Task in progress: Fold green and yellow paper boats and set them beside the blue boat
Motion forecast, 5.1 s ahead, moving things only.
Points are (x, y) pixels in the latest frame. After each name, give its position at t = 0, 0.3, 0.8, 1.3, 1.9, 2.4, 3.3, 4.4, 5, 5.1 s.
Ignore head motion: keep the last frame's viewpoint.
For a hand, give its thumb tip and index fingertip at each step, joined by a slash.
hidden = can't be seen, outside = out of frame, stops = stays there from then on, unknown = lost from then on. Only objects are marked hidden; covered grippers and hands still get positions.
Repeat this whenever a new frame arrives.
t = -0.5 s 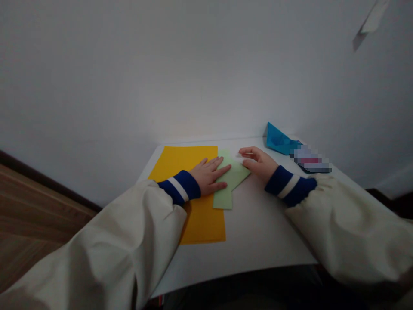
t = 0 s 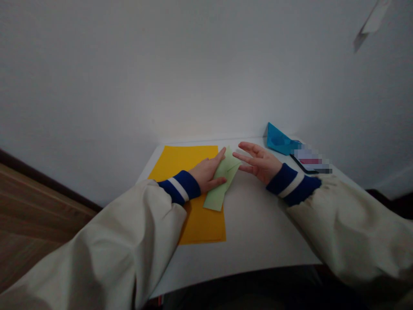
light green folded paper: (225, 175) (222, 175) (222, 177) (224, 178) (223, 177) (229, 174) (231, 168) (237, 174) (228, 173) (228, 172)
left hand: (225, 179)/(226, 149) (225, 174)/(231, 147) (224, 169)/(235, 153) (232, 183)/(231, 149) (219, 172)/(229, 151) (217, 170)/(227, 168) (228, 175)/(227, 175) (225, 180)/(240, 169) (222, 182)/(224, 174) (228, 192)/(232, 177)
right hand: (243, 160)/(243, 146) (243, 163)/(238, 142) (244, 162)/(237, 140) (241, 175)/(228, 149) (237, 183)/(229, 177) (244, 171)/(235, 170) (240, 183)/(231, 170) (238, 167)/(232, 161) (242, 174)/(236, 163) (243, 172)/(236, 162)

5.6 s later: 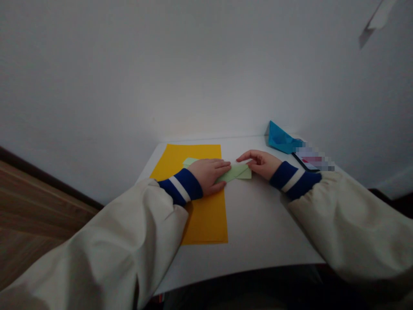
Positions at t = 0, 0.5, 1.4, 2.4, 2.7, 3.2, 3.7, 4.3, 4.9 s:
left hand: (225, 183)/(232, 167) (226, 180)/(234, 169) (229, 185)/(238, 178) (226, 185)/(234, 182) (228, 184)/(236, 181) (229, 185)/(234, 182) (228, 183)/(233, 180) (226, 179)/(237, 171) (223, 167)/(222, 157)
right hand: (248, 167)/(238, 163) (242, 176)/(237, 174) (240, 173)/(242, 173) (248, 174)/(253, 171) (243, 175)/(251, 170) (243, 174)/(251, 170) (248, 170)/(249, 171) (241, 174)/(242, 172) (251, 156)/(252, 159)

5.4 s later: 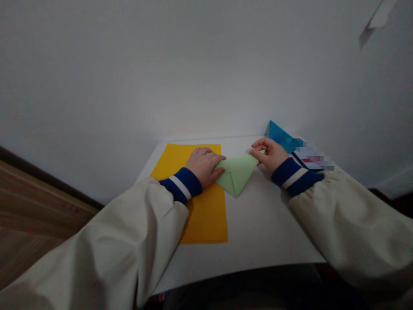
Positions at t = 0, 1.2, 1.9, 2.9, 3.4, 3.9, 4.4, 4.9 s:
light green folded paper: (235, 170) (237, 169) (232, 172) (240, 161) stops
left hand: (224, 169)/(225, 160) (218, 170)/(232, 167) (228, 173)/(240, 170) (226, 175)/(231, 172) (219, 173)/(221, 171) (228, 175)/(224, 170) (227, 176)/(226, 168) (230, 175)/(227, 169)
right hand: (249, 152)/(253, 147) (250, 155)/(244, 153) (243, 162)/(238, 154) (254, 158)/(253, 154) (244, 168)/(246, 164) (241, 172)/(243, 173) stops

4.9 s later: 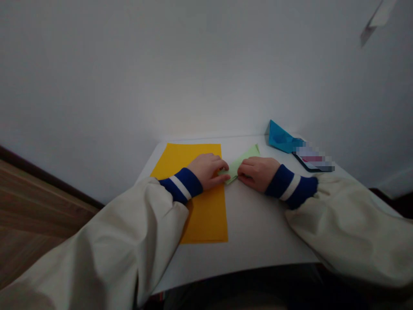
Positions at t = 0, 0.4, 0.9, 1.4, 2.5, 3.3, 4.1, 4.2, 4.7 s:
left hand: (229, 177)/(226, 171) (230, 179)/(225, 172) (227, 173)/(226, 170) (223, 169)/(230, 156) (227, 176)/(233, 162) (224, 176)/(228, 172) stops
right hand: (239, 175)/(241, 176) (239, 174)/(241, 174) (240, 172)/(241, 173) (236, 181)/(233, 175) (235, 176)/(236, 178) (237, 178)/(229, 178) (236, 180)/(229, 181) (239, 181)/(232, 182) (240, 182)/(235, 183)

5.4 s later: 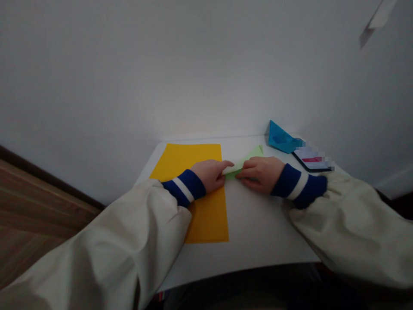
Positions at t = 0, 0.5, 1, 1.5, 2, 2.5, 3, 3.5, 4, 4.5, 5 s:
light green folded paper: (245, 164) (246, 162) (247, 168) (245, 168) (240, 167) (239, 157) (244, 157) (244, 158) (240, 170) (236, 176) (230, 173)
left hand: (223, 176)/(232, 167) (223, 176)/(233, 169) (231, 178)/(232, 175) (226, 185)/(234, 174) (227, 182)/(235, 172) (228, 183)/(240, 165) (212, 156)/(219, 149) (218, 165)/(220, 162) (215, 168)/(221, 168) (229, 179)/(234, 166) (224, 173)/(223, 160)
right hand: (243, 181)/(238, 179) (240, 178)/(240, 176) (255, 159)/(259, 158) (252, 163)/(260, 161) (247, 157)/(243, 149) (239, 164)/(234, 156) (256, 158)/(256, 161) (254, 157)/(257, 162) (254, 170)/(246, 169) (246, 176)/(235, 173) (255, 171)/(249, 171)

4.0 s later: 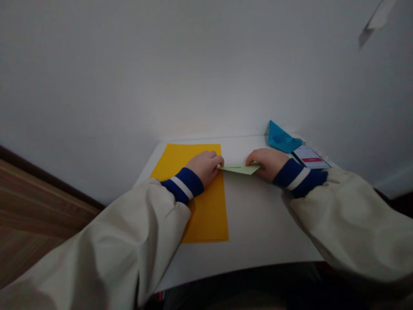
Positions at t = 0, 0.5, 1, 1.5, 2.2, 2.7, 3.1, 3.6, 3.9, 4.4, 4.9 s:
light green folded paper: (241, 169) (237, 175) (230, 172) (227, 170) stops
left hand: (215, 167)/(221, 167) (229, 177)/(235, 165) (225, 172)/(223, 158) (229, 179)/(234, 165) (229, 182)/(241, 177) (232, 187)/(243, 178) (233, 188)/(244, 179) (232, 188)/(241, 181) (233, 187)/(241, 179) (233, 187)/(240, 181) (233, 187)/(238, 182)
right hand: (254, 169)/(247, 167) (247, 175)/(235, 171) (255, 169)/(250, 169) (247, 173)/(245, 174) (248, 175)/(249, 173) (246, 174)/(249, 174) (246, 174)/(251, 174) (249, 176)/(246, 174) (246, 175)/(244, 178) (253, 175)/(251, 179) (259, 174)/(261, 178)

